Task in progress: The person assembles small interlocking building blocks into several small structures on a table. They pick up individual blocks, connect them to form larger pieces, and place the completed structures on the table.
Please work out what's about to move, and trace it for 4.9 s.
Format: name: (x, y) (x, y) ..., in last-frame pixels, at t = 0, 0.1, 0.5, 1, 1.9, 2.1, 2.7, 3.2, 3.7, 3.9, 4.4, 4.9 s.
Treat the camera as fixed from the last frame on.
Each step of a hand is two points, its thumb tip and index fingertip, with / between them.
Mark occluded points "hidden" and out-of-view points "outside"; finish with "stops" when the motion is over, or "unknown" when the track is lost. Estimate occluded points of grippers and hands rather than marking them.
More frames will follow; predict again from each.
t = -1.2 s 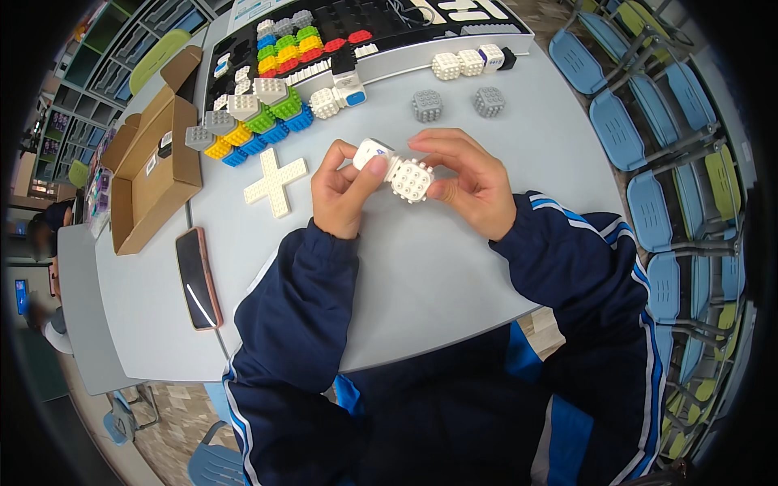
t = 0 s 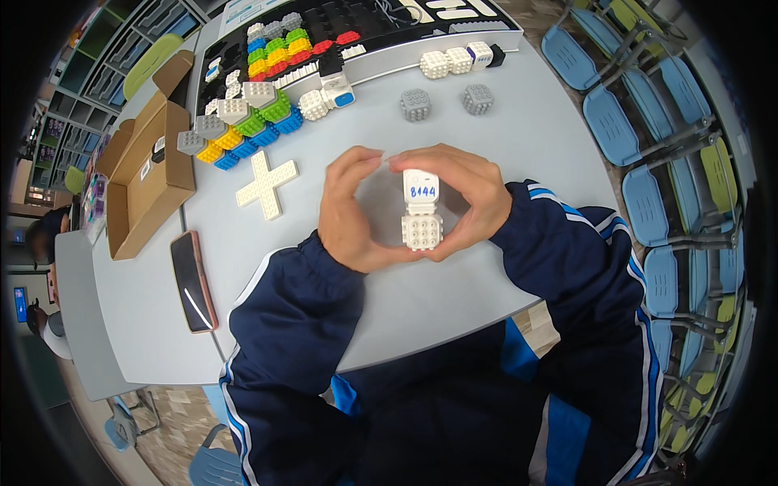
white sensor module joined to a white studded cube: (422, 210) (418, 222) (415, 221) (416, 159) (384, 148) (393, 151) (387, 182) (383, 174) (387, 175) (384, 175) (384, 170) (387, 169)
left hand: (424, 245)/(382, 157) (427, 249)/(402, 160) (425, 255)/(408, 162) (410, 208)/(371, 121) (393, 181)/(364, 134) (374, 165)/(385, 135) (414, 198)/(395, 152) (388, 185)/(389, 143) (390, 189)/(393, 143) (385, 190)/(397, 146) (387, 184)/(394, 137) (390, 184)/(398, 139)
right hand: (420, 238)/(403, 164) (421, 248)/(401, 177) (416, 253)/(396, 182) (406, 202)/(402, 118) (398, 184)/(385, 114) (402, 184)/(393, 107) (397, 202)/(374, 147) (384, 212)/(374, 142) (389, 209)/(375, 148) (388, 211)/(375, 149) (360, 35)/(369, 46) (366, 45)/(376, 45)

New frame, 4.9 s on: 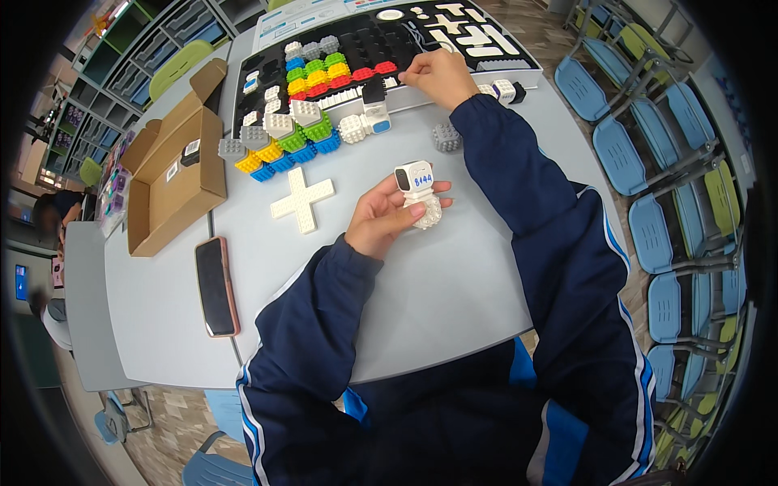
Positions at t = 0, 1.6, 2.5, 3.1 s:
white sensor module joined to a white studded cube: (419, 194) (413, 190) (424, 195) (435, 198)
small white connector piece: (400, 80) (431, 220) (437, 230) (451, 232)
left hand: (423, 207)/(430, 167) (422, 193)/(398, 164) (440, 235)/(410, 150) (445, 249)/(421, 158)
right hand: (401, 75)/(409, 76) (438, 222)/(432, 170) (439, 235)/(432, 157) (451, 248)/(433, 157)

